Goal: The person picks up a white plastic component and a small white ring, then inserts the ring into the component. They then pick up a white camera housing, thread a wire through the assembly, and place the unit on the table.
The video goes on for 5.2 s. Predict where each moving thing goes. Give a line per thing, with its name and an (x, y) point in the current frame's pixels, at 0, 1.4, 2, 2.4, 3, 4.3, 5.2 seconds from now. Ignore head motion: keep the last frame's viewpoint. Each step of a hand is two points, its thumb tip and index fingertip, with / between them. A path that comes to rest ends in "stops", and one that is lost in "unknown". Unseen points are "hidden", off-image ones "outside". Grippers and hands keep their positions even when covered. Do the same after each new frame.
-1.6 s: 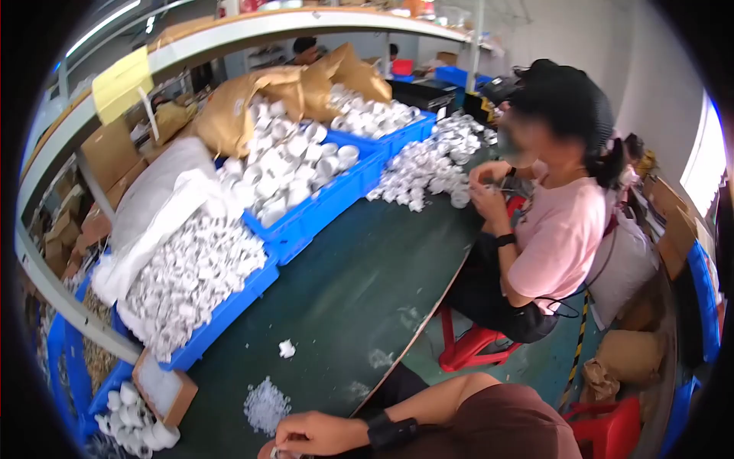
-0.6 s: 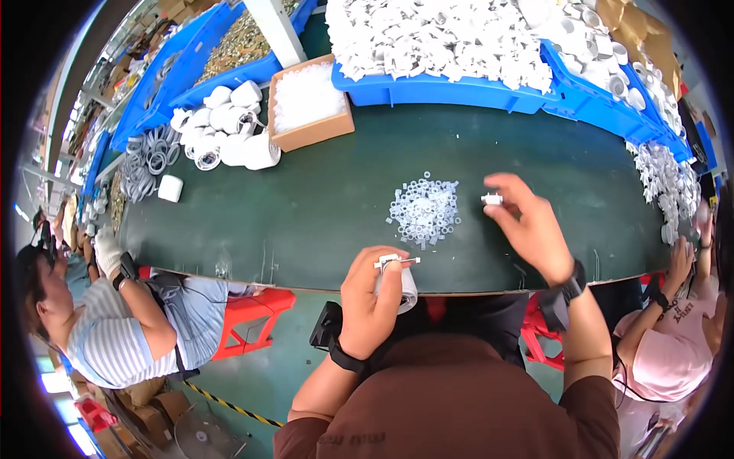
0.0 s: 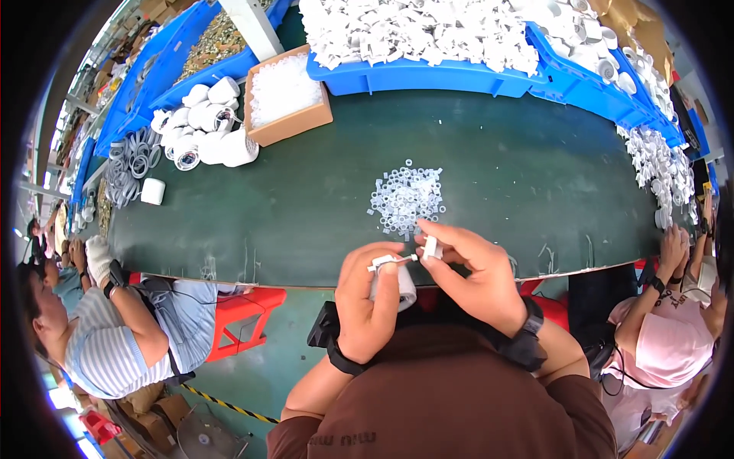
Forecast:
white camera housing with wire: (395, 287) (388, 293) (395, 285) (394, 285) (392, 284) (156, 197) (156, 197)
small white plastic bracket: (430, 248) (384, 263) (413, 263) (404, 267) hidden hidden hidden
small translucent ring: hidden hidden (439, 214) (410, 270) hidden hidden hidden
left hand: (393, 269)/(404, 263) (386, 276)/(385, 256) (406, 275)/(408, 254) (410, 277)/(408, 252) (406, 271)/(398, 259) (342, 229)/(326, 206) (303, 225)/(297, 215)
right hand: (428, 263)/(422, 230) (402, 271)/(400, 265) (451, 210)/(451, 205) (421, 272)/(410, 262) (412, 263)/(403, 254) (515, 222)/(515, 221) (469, 223)/(470, 222)

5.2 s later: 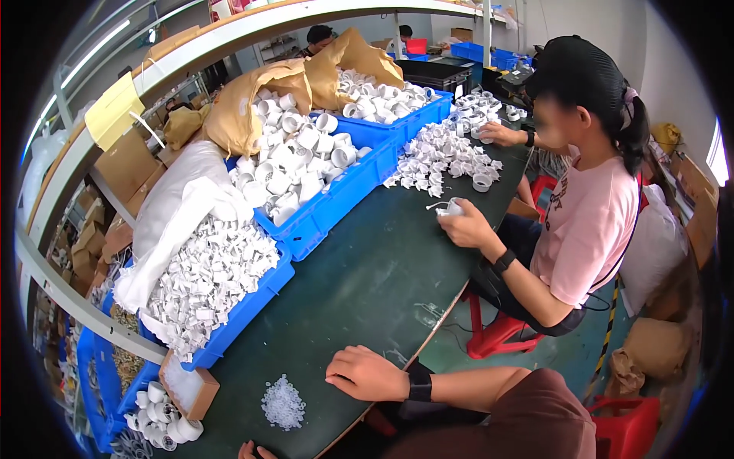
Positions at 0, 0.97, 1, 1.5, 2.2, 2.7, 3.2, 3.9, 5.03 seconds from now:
white camera housing with wire: (451, 210) (451, 210) (451, 210) (374, 304) outside (281, 458) stops
handful of white plastic brackets: hidden hidden hidden hidden hidden (201, 274) (209, 280) (243, 318) (244, 352)
left hand: (259, 447)/(252, 443) (256, 451)/(250, 447) (256, 451)/(250, 447) outside/(261, 456) outside/(284, 449) (290, 452)/(283, 449) stops
right hand: (332, 380)/(334, 377) (369, 294)/(369, 283) (383, 273)/(384, 257) (382, 324)/(374, 292) outside/(289, 452) (204, 293)/(187, 265) (210, 290)/(201, 275) (259, 312)/(242, 317) (239, 279)/(232, 263)

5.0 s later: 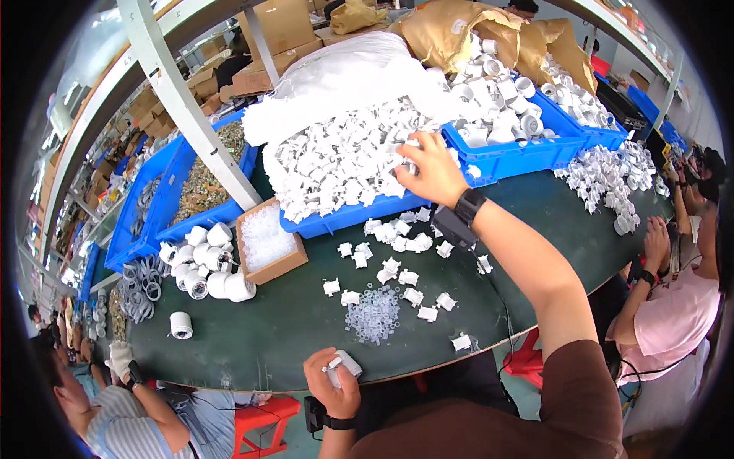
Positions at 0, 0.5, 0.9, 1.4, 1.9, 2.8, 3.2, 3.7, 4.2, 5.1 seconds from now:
right hand: (398, 171)/(399, 153) (413, 233)/(412, 223) (353, 181)/(351, 141) (365, 172)/(360, 151) (413, 206)/(407, 193) (371, 161)/(370, 137) (377, 159)/(374, 145) (420, 192)/(405, 176) (433, 222)/(424, 208) (300, 229)/(297, 214)

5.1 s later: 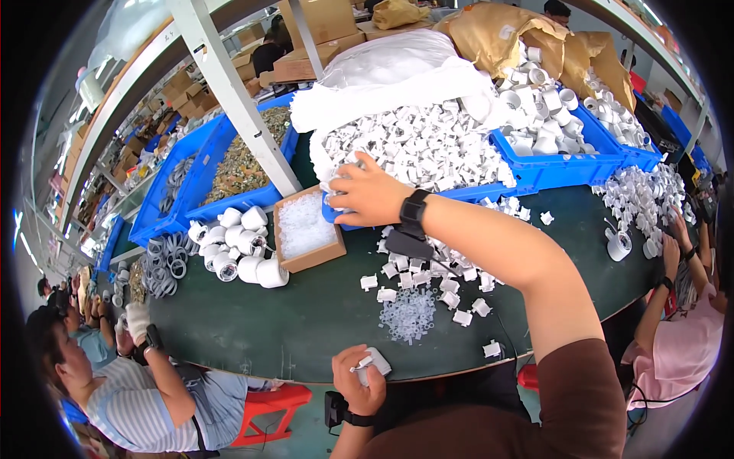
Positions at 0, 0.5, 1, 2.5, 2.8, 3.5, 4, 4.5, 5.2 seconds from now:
white camera housing with wire: (372, 366) (373, 364) (375, 364) (376, 366) (374, 366) (386, 368) (398, 371) (407, 369) (415, 374)
small white plastic bracket: (492, 350) (492, 350) (492, 350) (492, 350) (492, 350) (481, 334) (476, 322) (470, 307) (470, 307)
left hand: (373, 364)/(366, 354) (374, 363)/(368, 353) (375, 363)/(370, 353) (377, 366)/(370, 354) (372, 365)/(367, 352) (388, 361)/(385, 349) (404, 366)/(402, 352) (416, 361)/(412, 351) (414, 359)/(417, 351)
right hand: (341, 221)/(338, 205) (418, 192)/(409, 185) (473, 236)/(473, 219) (428, 184)/(428, 177) (457, 219)/(453, 208) (486, 348)/(477, 333) (450, 331)/(443, 323) (427, 356)/(414, 341) (428, 357)/(427, 352)

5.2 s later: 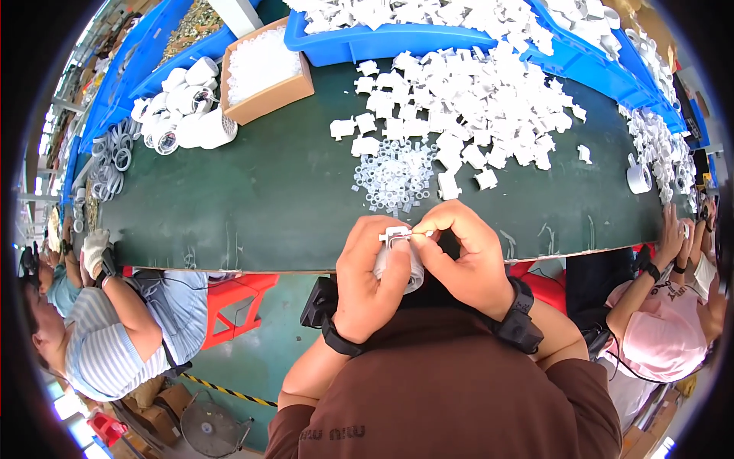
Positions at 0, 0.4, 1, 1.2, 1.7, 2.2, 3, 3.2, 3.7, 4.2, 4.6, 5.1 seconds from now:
white camera housing with wire: (399, 265) (393, 263) (380, 260) (374, 259) (369, 261) (379, 249) (376, 279) (375, 275) (374, 272) (388, 268) (399, 270) (402, 268)
small white plastic bracket: (486, 179) (486, 181) (488, 204) (489, 216) (390, 247) (383, 243) (382, 256) (377, 253) (382, 248) (399, 248) (405, 254) (405, 253)
small translucent ring: hidden hidden hidden hidden hidden hidden hidden hidden (431, 190) (429, 250) (415, 255) hidden
left hand: (399, 244)/(403, 232) (391, 244)/(399, 241) (379, 241)/(382, 235) (373, 239)/(371, 230) (372, 242)/(368, 230) (378, 256)/(376, 223) (387, 264)/(384, 242) (387, 261)/(381, 241) (385, 255)/(380, 238) (401, 259)/(395, 236) (406, 259)/(403, 239) (412, 258)/(408, 243)
right hand: (418, 243)/(419, 235) (497, 191)/(491, 174) (488, 216)/(490, 198) (498, 222)/(490, 204) (402, 266)/(389, 227) (392, 261)/(388, 226) (436, 225)/(432, 220) (442, 209)/(440, 199) (441, 198)/(440, 192) (438, 258)/(426, 247) (428, 257)/(413, 246) (425, 248)/(415, 240)

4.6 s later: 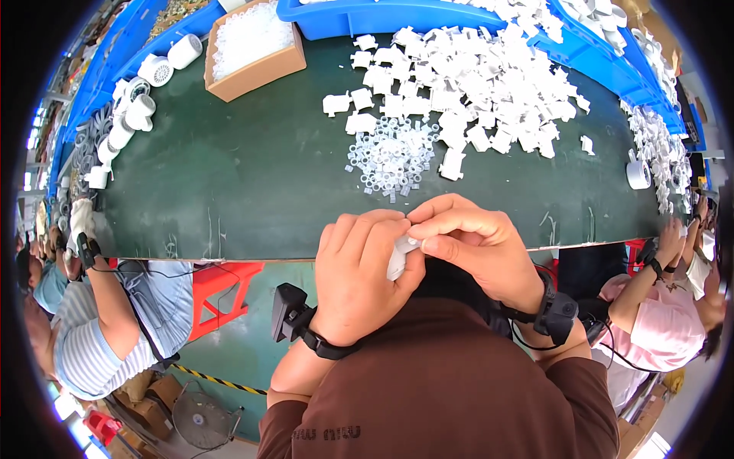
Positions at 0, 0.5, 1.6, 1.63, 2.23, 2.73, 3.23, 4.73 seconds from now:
white camera housing with wire: (398, 258) (401, 256) (141, 114) stops
white camera housing with wire: (638, 174) (638, 174) (633, 159) (630, 157) (453, 230) (382, 248) (382, 250) (374, 258)
small white plastic bracket: (452, 164) (452, 164) (452, 164) (452, 164) (452, 164) (452, 164) (452, 164) (470, 185)
left hand: (405, 247)/(404, 225) (410, 245)/(409, 230) (313, 213)/(302, 185) (317, 212)/(307, 184) (421, 257)/(411, 196) (401, 246)/(389, 212) (378, 240)/(380, 218) (380, 239)/(375, 229)
right hand: (430, 245)/(414, 233) (426, 235)/(416, 226) (620, 150)/(643, 152) (617, 149)/(642, 152) (444, 256)/(457, 202) (404, 265)/(396, 246) (404, 238)/(399, 230) (491, 222)/(458, 206)

